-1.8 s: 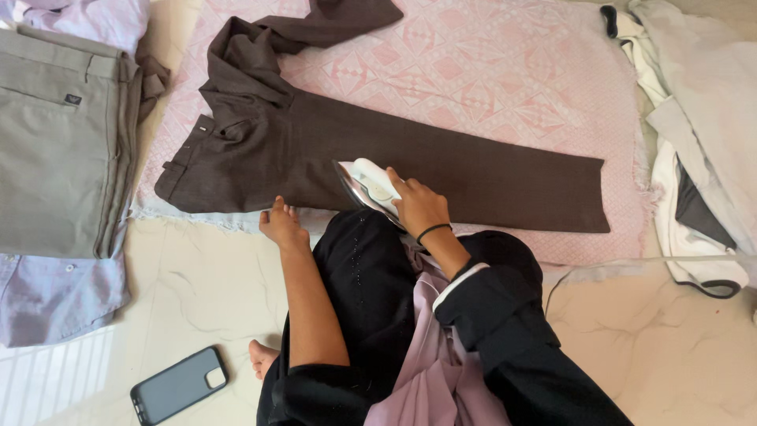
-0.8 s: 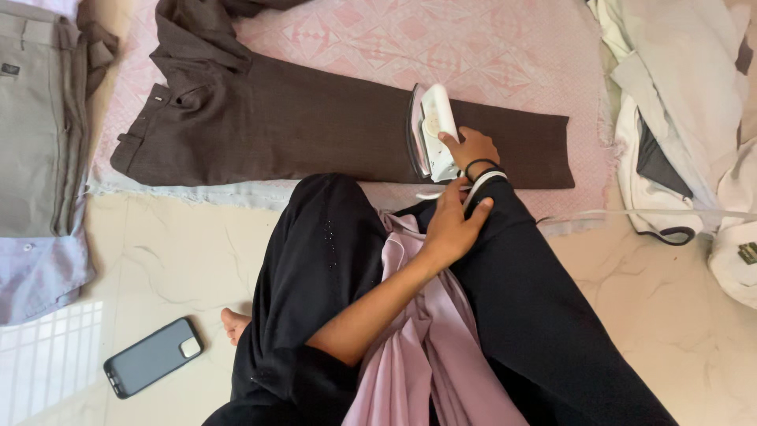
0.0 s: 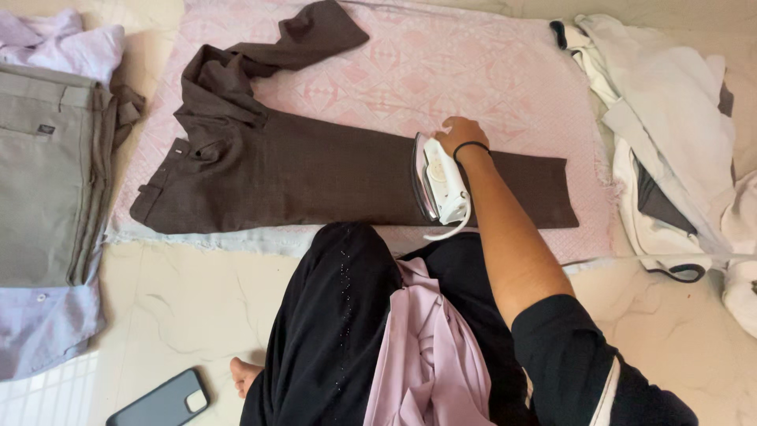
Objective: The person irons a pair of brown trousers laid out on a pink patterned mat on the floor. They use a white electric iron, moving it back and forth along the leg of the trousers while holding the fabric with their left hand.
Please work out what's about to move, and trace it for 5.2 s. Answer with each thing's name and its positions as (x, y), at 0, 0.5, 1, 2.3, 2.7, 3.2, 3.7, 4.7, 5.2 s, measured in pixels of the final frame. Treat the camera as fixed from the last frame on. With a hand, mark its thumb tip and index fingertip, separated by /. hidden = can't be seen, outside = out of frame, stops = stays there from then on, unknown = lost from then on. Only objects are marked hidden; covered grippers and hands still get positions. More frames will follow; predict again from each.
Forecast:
white electric iron: (440, 179) (428, 169) (522, 196) (415, 179) (388, 199) (398, 198) (323, 156) (438, 181) (471, 168)
left hand: (274, 315)/(274, 315) (217, 351)/(220, 375) (234, 337)/(229, 342) (392, 192)/(393, 188) (393, 196)/(384, 189) (384, 188)/(374, 179) (361, 184)/(350, 178) (421, 239)/(410, 219) (423, 243)/(409, 226)
right hand: (433, 134)/(446, 124) (431, 157)/(443, 133) (529, 189)/(549, 166) (413, 171)/(424, 169) (393, 194)/(404, 192) (424, 216)/(441, 182) (344, 173)/(348, 138) (454, 199)/(469, 176) (482, 185)/(497, 170)

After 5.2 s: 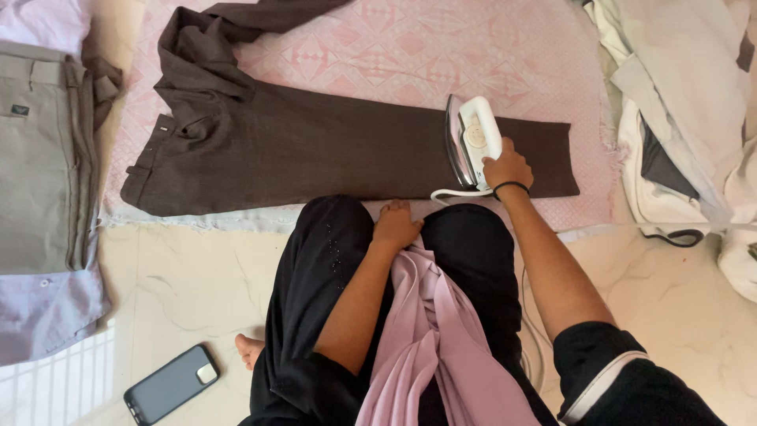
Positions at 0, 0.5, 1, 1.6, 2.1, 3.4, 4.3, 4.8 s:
white electric iron: (473, 143) (536, 175) (522, 173) (398, 171) (389, 166) (346, 179) (490, 152) (537, 148)
left hand: (421, 224)/(406, 205) (373, 164)/(347, 144) (239, 199)/(240, 200) (271, 196)/(273, 200) (259, 201)/(259, 203) (276, 193)/(277, 200) (394, 187)/(379, 165) (405, 228)/(400, 192)
right hand: (485, 161)/(502, 143) (537, 195)/(565, 185) (541, 197)/(554, 172) (434, 172)/(422, 150) (418, 180)/(418, 146) (384, 173)/(366, 148) (497, 176)/(527, 143) (543, 170)/(569, 139)

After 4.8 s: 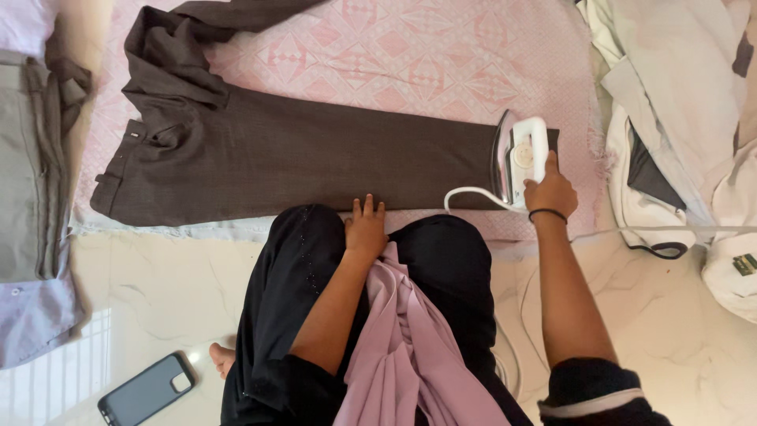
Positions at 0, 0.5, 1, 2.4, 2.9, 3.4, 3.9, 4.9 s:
white electric iron: (520, 161) (476, 192) (468, 171) (386, 163) (532, 183) (498, 190) (399, 171) (527, 153)
right hand: (526, 183)/(553, 152) (499, 208)/(503, 179) (478, 195)/(503, 165) (408, 181)/(414, 144) (534, 203)/(561, 183) (526, 206)/(530, 177) (425, 181)/(428, 150) (524, 167)/(548, 160)

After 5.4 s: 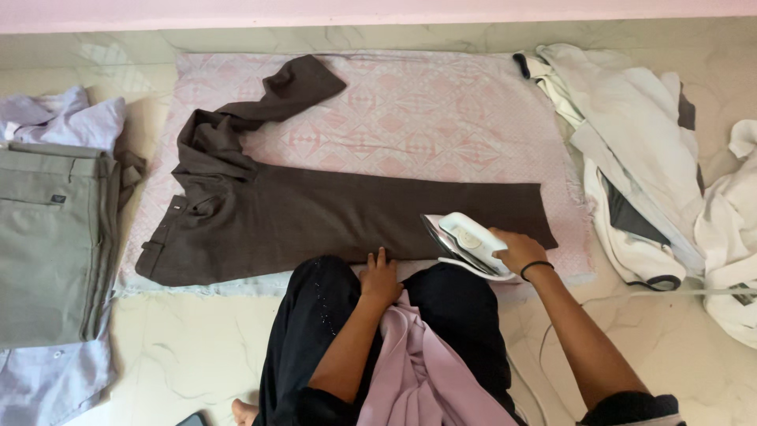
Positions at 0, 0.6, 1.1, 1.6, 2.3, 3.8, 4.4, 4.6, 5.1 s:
white electric iron: (468, 244) (418, 211) (508, 234) (459, 250) (392, 213) (466, 234) (349, 224) (363, 226) (466, 211)
right hand: (494, 255)/(491, 228) (436, 220)/(443, 193) (514, 251)/(530, 223) (490, 254)/(479, 229) (417, 220)/(407, 189) (496, 241)/(483, 210) (377, 226)/(368, 205) (394, 228)/(389, 208) (474, 228)/(490, 214)

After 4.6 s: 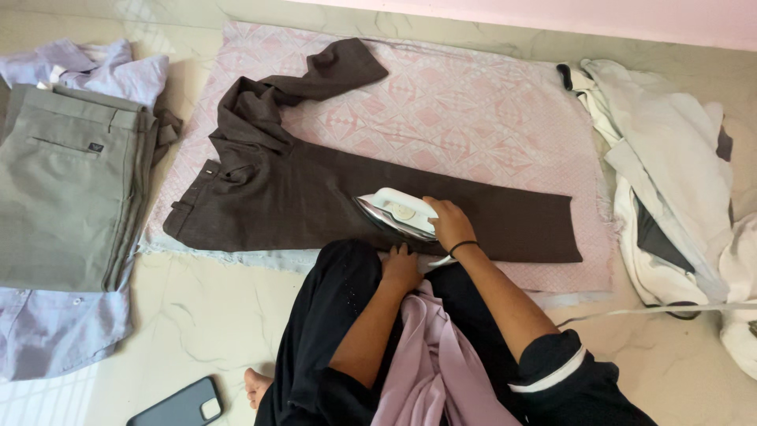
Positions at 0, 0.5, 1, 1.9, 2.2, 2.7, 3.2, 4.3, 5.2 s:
white electric iron: (399, 215) (501, 214) (466, 237) (519, 217) (532, 245) (523, 249) (502, 254) (461, 209) (530, 242)
left hand: (420, 278)/(413, 257) (419, 277)/(414, 256) (422, 268)/(415, 237) (422, 275)/(417, 250) (428, 275)/(422, 252) (339, 241)/(323, 230) (302, 254)/(285, 256) (398, 241)/(383, 225) (420, 280)/(414, 259)
right hand: (429, 221)/(427, 201) (508, 232)/(525, 220) (497, 246)/(496, 227) (519, 238)/(540, 226) (551, 274)/(562, 249) (557, 271)/(560, 246) (545, 267)/(543, 242) (475, 224)/(494, 211) (532, 266)/(552, 271)

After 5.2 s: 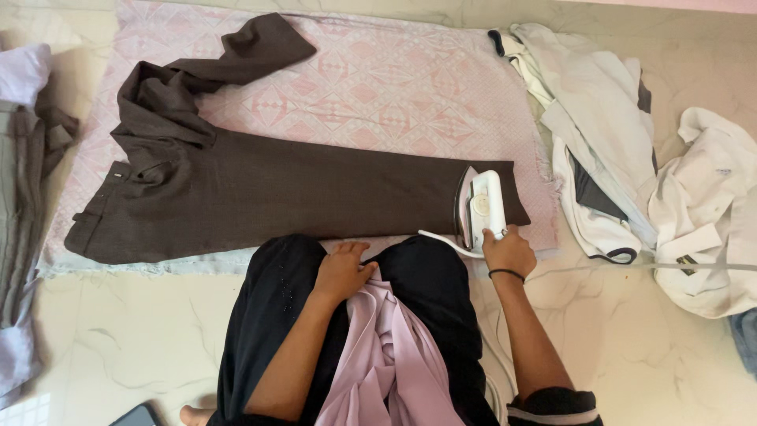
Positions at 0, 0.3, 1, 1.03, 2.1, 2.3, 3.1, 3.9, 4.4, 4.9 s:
white electric iron: (481, 209) (487, 185) (368, 202) (360, 201) (475, 191) (444, 209) (419, 195) (454, 216) (347, 220) (417, 221)
left hand: (375, 264)/(367, 243) (374, 265)/(366, 245) (374, 263)/(365, 245) (373, 263)/(365, 245) (372, 262)/(363, 246) (371, 260)/(363, 243) (367, 263)/(355, 242) (339, 221)/(300, 227) (317, 218)/(290, 234) (326, 221)/(298, 232)
right hand: (485, 233)/(505, 236) (485, 203)/(505, 203) (394, 214)/(401, 192) (389, 215)/(395, 194) (483, 213)/(500, 210) (475, 221)/(478, 198) (439, 209)/(453, 196) (481, 228)/(485, 209) (377, 228)/(379, 210) (445, 228)/(451, 212)

